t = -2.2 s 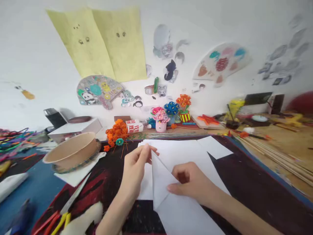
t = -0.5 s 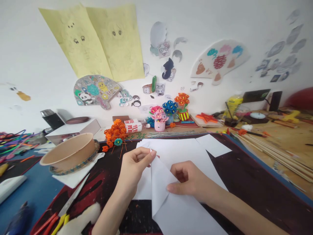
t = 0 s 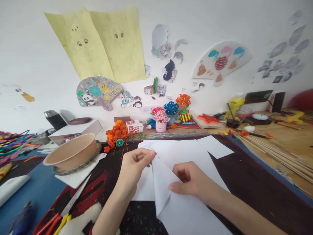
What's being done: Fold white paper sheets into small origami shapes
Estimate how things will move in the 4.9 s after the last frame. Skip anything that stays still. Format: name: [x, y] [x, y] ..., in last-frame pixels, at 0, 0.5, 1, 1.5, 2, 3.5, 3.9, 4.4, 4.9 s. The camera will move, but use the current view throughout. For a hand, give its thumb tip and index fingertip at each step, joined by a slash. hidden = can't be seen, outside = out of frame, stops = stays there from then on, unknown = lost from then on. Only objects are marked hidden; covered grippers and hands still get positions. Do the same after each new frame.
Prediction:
left hand: [158, 153]/[156, 158] [153, 147]/[152, 164] [170, 170]/[165, 179] [160, 155]/[157, 167] [157, 153]/[154, 163] [166, 161]/[162, 167] [165, 160]/[161, 167] stops

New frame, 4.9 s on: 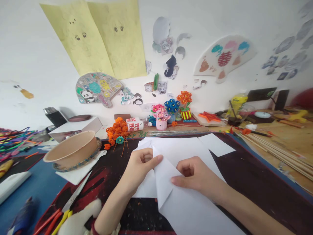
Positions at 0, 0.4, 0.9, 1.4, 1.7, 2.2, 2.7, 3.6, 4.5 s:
long white paper strip: [188, 206] [188, 206] [189, 205] [195, 201] [195, 204] [188, 197] [186, 197] [184, 194] [183, 193]
left hand: [165, 156]/[161, 164] [165, 156]/[162, 162] [162, 153]/[162, 157] [173, 193]/[180, 185] [176, 194]/[180, 193] [174, 190]/[179, 192] [183, 185]/[180, 168] [155, 158]/[158, 149] [169, 166]/[172, 161]
right hand: [171, 187]/[183, 184] [170, 186]/[184, 185] [171, 180]/[188, 180] [177, 175]/[184, 176] [177, 176]/[186, 177] [191, 183]/[175, 179] [188, 185]/[175, 180] [190, 185]/[174, 180] [190, 182]/[174, 181]

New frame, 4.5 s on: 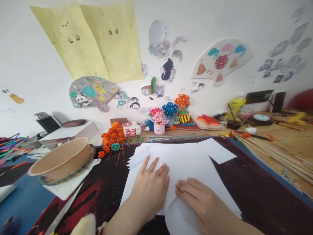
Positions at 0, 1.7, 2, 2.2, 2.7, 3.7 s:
long white paper strip: [183, 210] [189, 224] [195, 221] [198, 216] [194, 190] [185, 181]
left hand: [168, 177]/[170, 170] [163, 234]/[169, 218] [170, 234]/[174, 220] [170, 228]/[174, 219] [161, 167]/[162, 176] [171, 190]/[179, 192]
right hand: [190, 197]/[174, 195] [191, 197]/[175, 197] [195, 188]/[177, 173] [197, 182]/[182, 167] unknown

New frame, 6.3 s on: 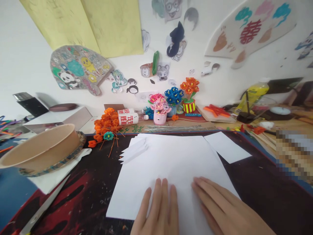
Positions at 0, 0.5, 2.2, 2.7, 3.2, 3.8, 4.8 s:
long white paper strip: [186, 206] [197, 226] outside outside outside outside [185, 229]
left hand: [170, 208]/[173, 189] [180, 213]/[180, 204] [174, 222]/[177, 205] outside/[195, 215] outside/[194, 216] [181, 231]/[188, 213] [166, 167]/[169, 170]
right hand: [216, 207]/[195, 194] [206, 198]/[201, 202] unknown

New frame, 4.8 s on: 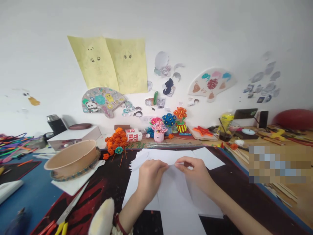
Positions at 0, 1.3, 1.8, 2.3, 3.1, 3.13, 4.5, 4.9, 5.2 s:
long white paper strip: [178, 204] [176, 196] [173, 193] [173, 194] [185, 196] [189, 196] [188, 208] stops
left hand: [165, 166]/[168, 169] [165, 162]/[163, 166] [164, 161]/[163, 167] [165, 161]/[165, 169] [171, 167]/[170, 170] [172, 169]/[172, 171] [177, 173]/[176, 178] stops
right hand: [175, 163]/[175, 167] [180, 162]/[175, 167] [180, 171]/[169, 164] [181, 172]/[169, 161] [177, 169]/[173, 168] [177, 169]/[173, 168] [176, 175]/[179, 181] [177, 176]/[179, 182] [177, 173]/[180, 183]

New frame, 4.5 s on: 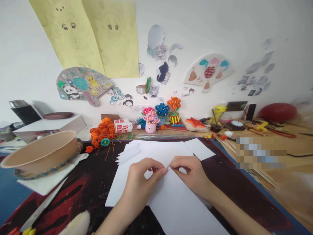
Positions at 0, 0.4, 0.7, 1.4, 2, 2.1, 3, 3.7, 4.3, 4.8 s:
long white paper strip: [179, 208] [179, 208] [180, 208] [182, 208] [181, 209] [182, 209] [174, 201] [177, 202] [179, 208] [172, 191]
left hand: [167, 168]/[166, 175] [166, 169]/[165, 174] [165, 168]/[165, 174] [163, 168]/[163, 174] [165, 170]/[165, 176] [165, 170]/[165, 176] [156, 166]/[159, 170] [166, 169]/[167, 173] [168, 175]/[174, 181] [160, 155]/[159, 165]
right hand: [166, 171]/[169, 177] [167, 172]/[169, 178] [168, 168]/[170, 179] [168, 163]/[172, 175] [168, 166]/[168, 172] [170, 166]/[170, 171] [174, 162]/[175, 167] [176, 167]/[172, 174] [182, 175]/[174, 183] [172, 156]/[170, 161]

